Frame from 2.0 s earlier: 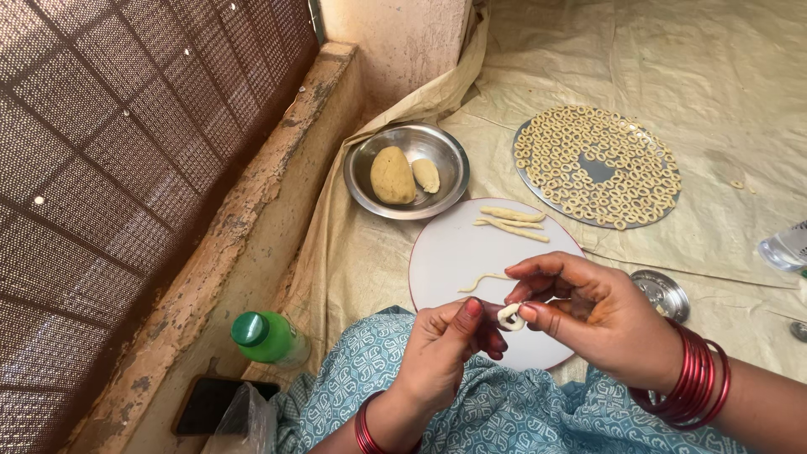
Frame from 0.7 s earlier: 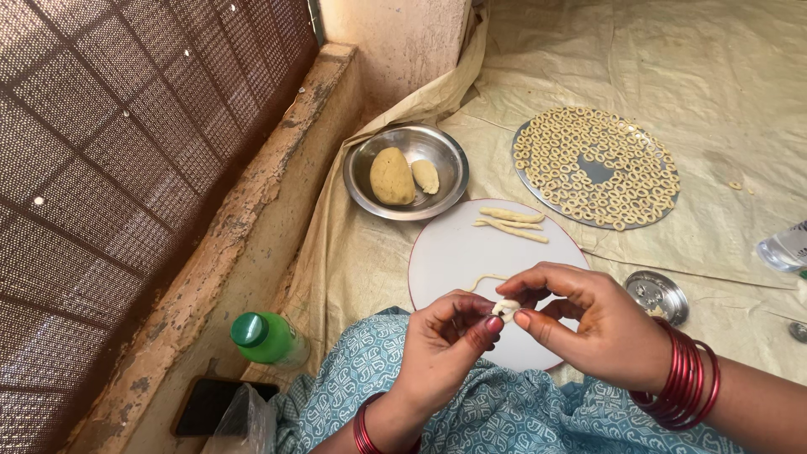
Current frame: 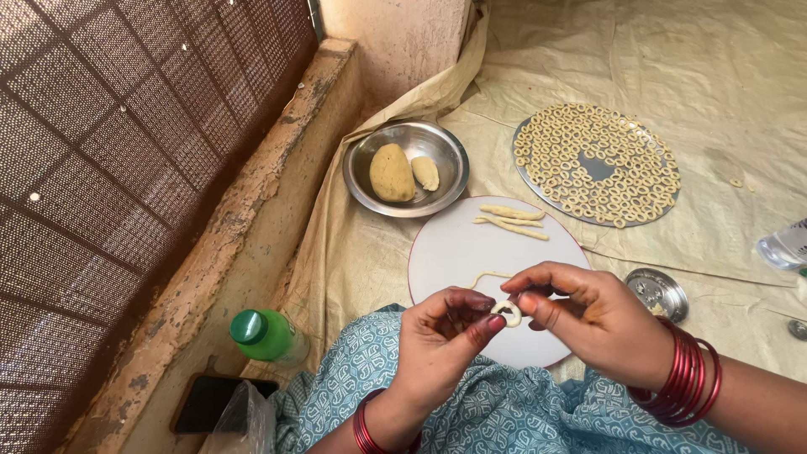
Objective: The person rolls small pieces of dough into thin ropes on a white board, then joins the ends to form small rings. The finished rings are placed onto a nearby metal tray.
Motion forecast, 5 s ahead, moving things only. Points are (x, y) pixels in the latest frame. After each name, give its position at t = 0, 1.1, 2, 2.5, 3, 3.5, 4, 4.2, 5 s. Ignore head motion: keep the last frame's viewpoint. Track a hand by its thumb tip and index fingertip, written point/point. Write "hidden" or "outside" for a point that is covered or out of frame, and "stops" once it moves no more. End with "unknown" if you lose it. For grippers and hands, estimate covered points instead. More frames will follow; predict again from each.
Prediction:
small piece of pale dough: (507, 313) (502, 317) (503, 313) (519, 318) (605, 357) (588, 374) (475, 368) (495, 382) hidden
left hand: (494, 324)/(489, 308) (494, 324)/(489, 288) (487, 316)/(477, 278) (480, 297)/(510, 294) (596, 361)/(601, 341) (578, 381)/(586, 342) (457, 395)/(453, 331) (477, 404)/(474, 343) (542, 386)/(531, 375)
right hand: (523, 308)/(505, 295) (519, 316)/(508, 307) (524, 306)/(506, 276) (538, 324)/(523, 283) (629, 352)/(610, 329) (717, 390)/(730, 374) (707, 377)/(720, 358) (621, 330)/(626, 309) (659, 187)/(665, 177)

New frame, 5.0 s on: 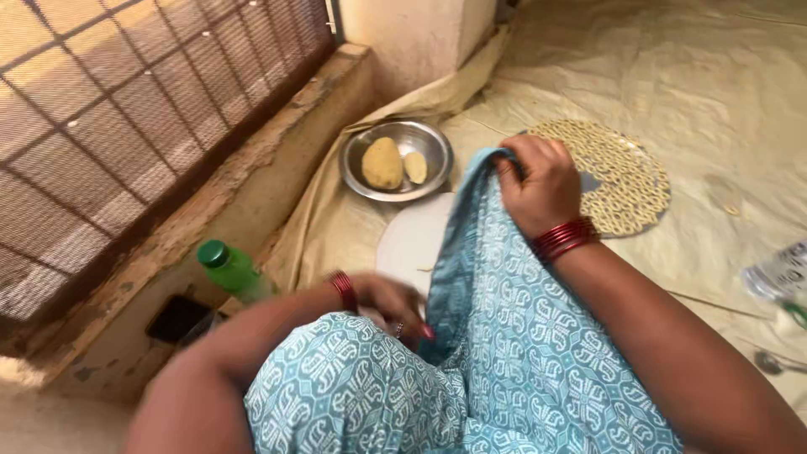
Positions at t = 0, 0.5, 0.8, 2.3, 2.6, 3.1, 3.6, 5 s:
left hand: (422, 334)/(427, 332) (270, 253)/(263, 256) (259, 271)/(253, 272) (402, 290)/(401, 292) (410, 327)/(405, 328) (410, 293)/(398, 288) (376, 249)/(379, 253) (383, 245)/(385, 250)
right hand: (502, 160)/(506, 152) (490, 252)/(495, 237) (454, 323)/(453, 323) (491, 344)/(504, 346) (493, 331)/(507, 337) (494, 253)/(498, 262) (438, 209)/(427, 200) (429, 225)/(416, 217)

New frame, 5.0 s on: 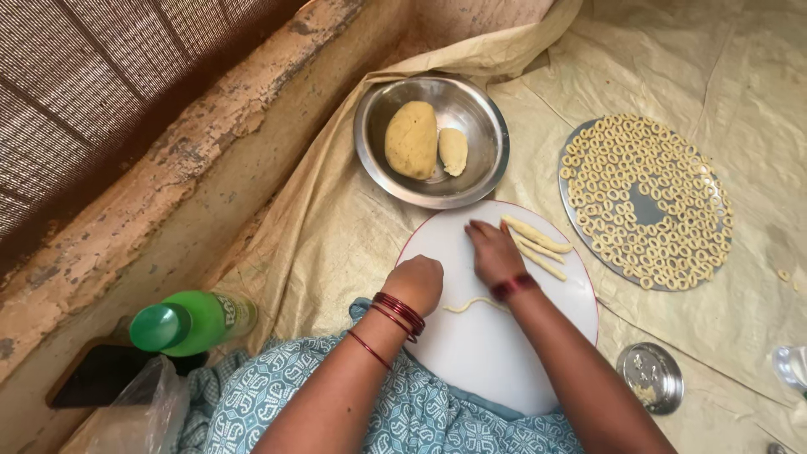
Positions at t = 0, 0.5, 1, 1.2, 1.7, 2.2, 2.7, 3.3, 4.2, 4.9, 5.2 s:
left hand: (428, 280)/(427, 284) (429, 278)/(430, 277) (431, 280)/(431, 279) (429, 279)/(429, 279) (429, 274)/(429, 270) (427, 275)/(429, 273) (426, 278)/(433, 277) (451, 296)/(454, 283) (458, 250)/(453, 230) (456, 257)/(448, 238) (456, 258)/(448, 239)
right hand: (484, 246)/(468, 228) (457, 274)/(451, 257) (483, 276)/(480, 253) (487, 281)/(491, 257) (455, 254)/(444, 233) (510, 274)/(504, 267) (475, 313)/(472, 304) (473, 305)/(473, 287) (484, 284)/(484, 266) (436, 319)/(452, 278) (483, 290)/(502, 252)

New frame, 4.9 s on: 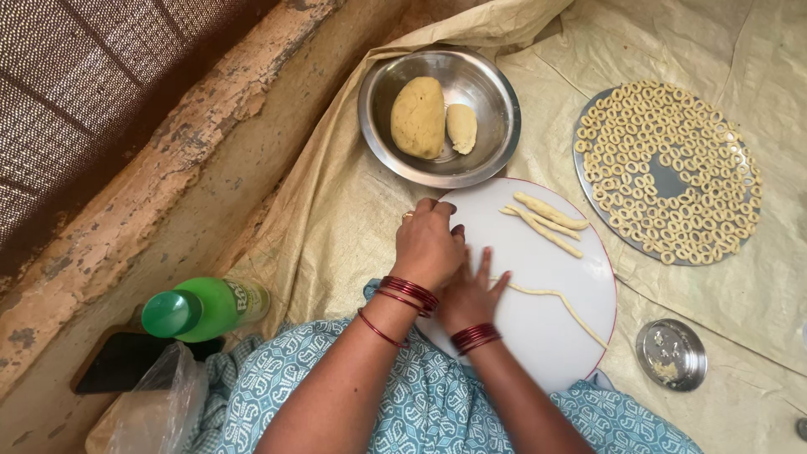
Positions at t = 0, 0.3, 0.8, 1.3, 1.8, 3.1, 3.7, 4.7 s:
small piece of pale dough: (492, 244) (496, 242) hidden hidden hidden hidden hidden (513, 240)
left hand: (458, 232)/(450, 213) (459, 232)/(450, 214) (459, 236)/(449, 219) (457, 238)/(447, 222) (456, 240)/(446, 224) (456, 243)/(444, 227) (456, 243)/(445, 227) (487, 328)/(476, 311)
right hand: (441, 297)/(456, 256) (488, 266)/(507, 228) (489, 260)/(511, 233) (487, 259)/(511, 231) (480, 257)/(508, 229) (447, 265)/(473, 233) (432, 280)/(449, 242) (543, 225)/(573, 209)

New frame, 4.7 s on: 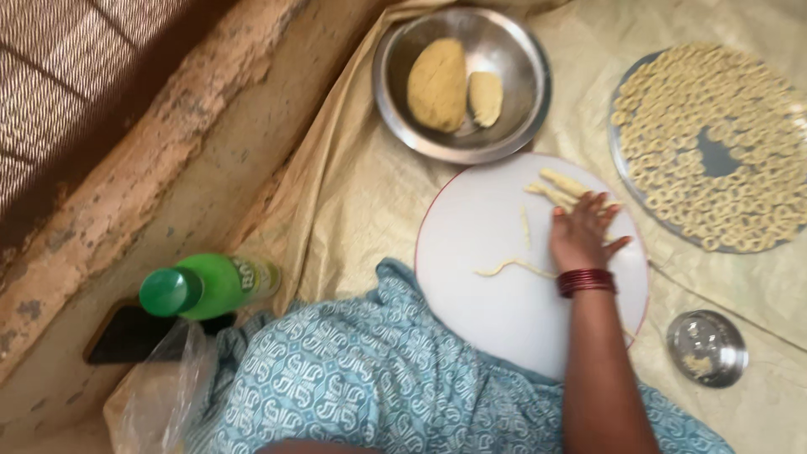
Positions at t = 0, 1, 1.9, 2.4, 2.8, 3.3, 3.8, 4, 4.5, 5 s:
small piece of pale dough: (526, 227) hidden (473, 233) (485, 242) (564, 341) (603, 404) (574, 397) (578, 408) (581, 426) (576, 415)
left hand: (494, 320)/(483, 302) (502, 297)/(501, 278) (441, 248)/(440, 242) (467, 253)/(474, 230) (572, 378)/(585, 331) (583, 424)/(589, 397) (575, 409)/(581, 384) (589, 436)/(603, 406) outside/(613, 451) (586, 445)/(599, 429)
right hand: (558, 212)/(591, 195) (460, 253)/(482, 225) (478, 237)/(488, 230) (492, 232)/(499, 218) (619, 348)/(608, 318) (658, 429)/(650, 403) (607, 411)/(592, 392) (602, 414)/(585, 394) (600, 423)/(580, 404) (594, 430)/(594, 389)

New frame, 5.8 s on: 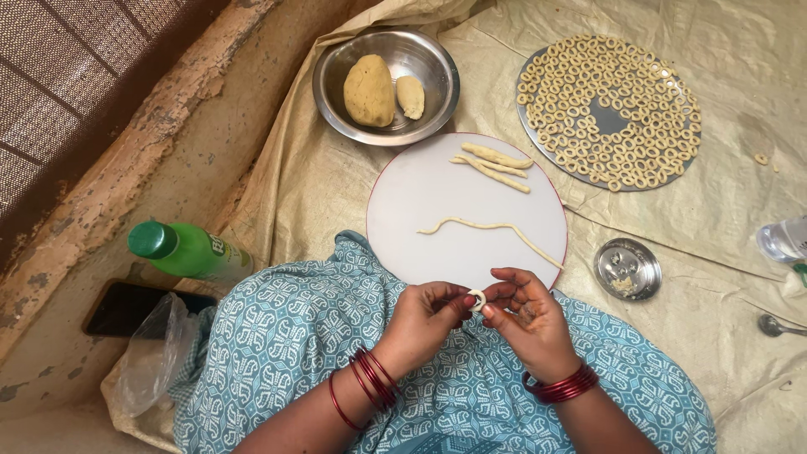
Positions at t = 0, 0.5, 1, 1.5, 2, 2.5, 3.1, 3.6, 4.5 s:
small piece of pale dough: (475, 300) (478, 296) (477, 297) (475, 300) (504, 278) hidden hidden hidden hidden
left hand: (472, 301)/(475, 300) (468, 293)/(479, 299) (464, 291)/(475, 292) (463, 298)/(465, 279) (458, 267)/(460, 244) (441, 237)/(429, 206) (432, 270)/(430, 245) (432, 271)/(427, 248) (427, 255)/(423, 235)
right hand: (491, 310)/(493, 275) (496, 302)/(495, 271) (494, 301)/(492, 271) (489, 302)/(487, 273) (522, 282)/(521, 252) (598, 184)/(604, 172) (620, 124)/(619, 123) (626, 134)/(618, 116) (617, 143)/(614, 115)

